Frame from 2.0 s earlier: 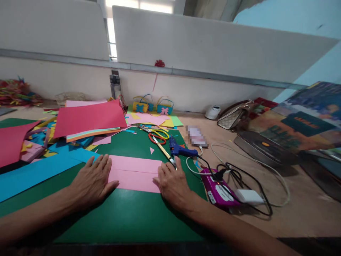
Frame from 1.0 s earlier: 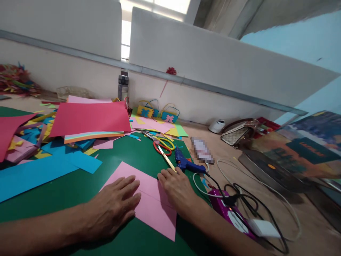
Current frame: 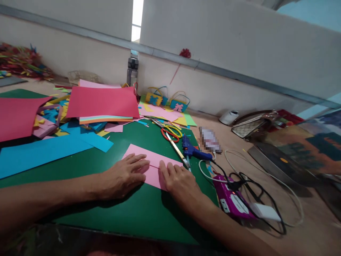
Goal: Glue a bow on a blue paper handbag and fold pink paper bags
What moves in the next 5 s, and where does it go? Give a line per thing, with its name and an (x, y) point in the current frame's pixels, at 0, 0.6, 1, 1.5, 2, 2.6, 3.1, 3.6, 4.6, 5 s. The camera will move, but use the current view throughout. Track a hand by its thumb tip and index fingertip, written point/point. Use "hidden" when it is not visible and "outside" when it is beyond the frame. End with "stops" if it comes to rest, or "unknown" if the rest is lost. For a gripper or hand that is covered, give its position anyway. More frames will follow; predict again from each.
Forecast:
pink folded paper sheet: (152, 168) (151, 166) (152, 171) (151, 179) (153, 183) (149, 178) (145, 180) (148, 167) (145, 175) (148, 177)
left hand: (142, 180)/(144, 180) (141, 180)/(141, 182) (144, 177)/(148, 175) (132, 176)/(143, 183) unknown
right hand: (170, 173)/(160, 162) (166, 170)/(158, 160) (165, 161)/(159, 155) (169, 166)/(154, 159) (170, 168)/(161, 168) (178, 178)/(170, 180) (175, 191)/(172, 192) (175, 178)/(178, 189) (158, 167)/(165, 169) (156, 165)/(161, 171)

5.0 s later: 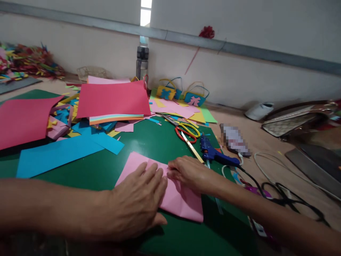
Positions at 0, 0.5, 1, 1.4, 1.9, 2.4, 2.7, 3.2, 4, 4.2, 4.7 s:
left hand: (165, 216)/(165, 178) (167, 212)/(163, 170) (167, 208)/(164, 168) stops
right hand: (171, 172)/(176, 180) (169, 167)/(174, 175) (173, 168)/(174, 175) (172, 167)/(175, 175) (173, 168)/(175, 175) (175, 167)/(175, 174) (171, 165)/(175, 174) (189, 175)/(196, 188) (196, 186)/(197, 192) (194, 179)/(198, 191) (197, 181)/(197, 190)

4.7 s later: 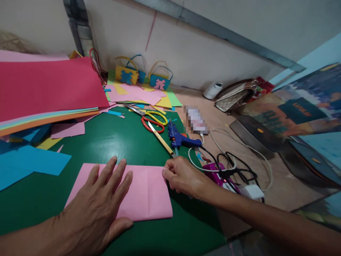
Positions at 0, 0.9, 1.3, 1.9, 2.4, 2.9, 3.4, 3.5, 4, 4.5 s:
pink folded paper sheet: (124, 191) (124, 191) (125, 189) (119, 191) (122, 189) (123, 181) stops
left hand: (133, 219)/(133, 176) (133, 223)/(134, 176) (131, 227)/(144, 186) unknown
right hand: (167, 171)/(167, 180) (165, 169)/(167, 182) (165, 168)/(167, 181) (143, 217)/(145, 191) outside/(157, 206) (154, 233)/(157, 188) (139, 240)/(142, 182) (143, 239)/(145, 183) (145, 243)/(148, 184) (152, 240)/(154, 185)

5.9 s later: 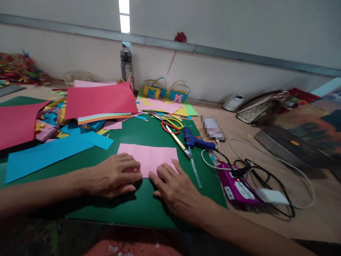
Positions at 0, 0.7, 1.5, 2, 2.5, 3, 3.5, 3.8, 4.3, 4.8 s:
left hand: (133, 187)/(139, 179) (136, 189)/(141, 182) (142, 196)/(147, 182) (110, 187)/(120, 178) (124, 182)/(135, 174) (145, 193)/(155, 164) (144, 193)/(155, 166) (144, 194)/(155, 166) (143, 193)/(157, 167) (141, 172)/(145, 170)
right hand: (154, 192)/(151, 174) (178, 195)/(177, 181) (178, 194)/(176, 182) (178, 191)/(176, 181) (175, 180)/(173, 179) (150, 175)/(161, 180) (173, 177)/(182, 183) (181, 177)/(188, 187) (177, 177)/(180, 182) (177, 182)/(176, 183)

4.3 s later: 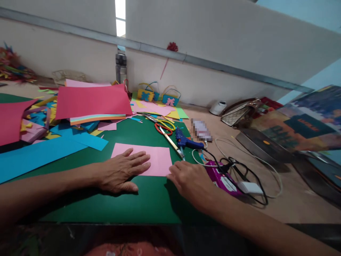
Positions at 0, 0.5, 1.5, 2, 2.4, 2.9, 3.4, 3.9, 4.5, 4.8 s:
left hand: (139, 191)/(151, 166) (137, 171)/(140, 169) (141, 168)/(136, 174) (141, 165)/(137, 173) (138, 163)/(132, 172) (138, 165)/(133, 171) stops
right hand: (170, 175)/(173, 179) (171, 179)/(169, 180) (163, 170)/(163, 176) (159, 168)/(157, 173) (159, 166)/(160, 172) (158, 166)/(161, 172) (158, 165)/(161, 172) (163, 165)/(166, 171) stops

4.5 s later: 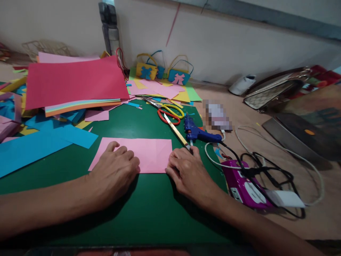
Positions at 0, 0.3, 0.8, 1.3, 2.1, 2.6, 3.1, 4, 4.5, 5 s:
pink folded paper sheet: (133, 155) (133, 156) (133, 155) (133, 155) (133, 155) (134, 155) (134, 155) (146, 157) stops
left hand: (137, 164)/(129, 170) (137, 163)/(130, 170) (138, 164)/(130, 169) (138, 164)/(130, 170) (137, 163)/(129, 169) (137, 163)/(129, 169) (136, 164)/(128, 169) (140, 170)/(135, 175) (114, 167)/(109, 175) (110, 164)/(104, 172)
right hand: (169, 164)/(171, 172) (168, 164)/(172, 173) (173, 164)/(174, 172) (176, 164)/(174, 171) (166, 176)/(144, 170) (180, 178)/(161, 170) (189, 181)/(177, 172) (148, 172)/(153, 177) (145, 168)/(151, 176) (145, 167)/(151, 174)

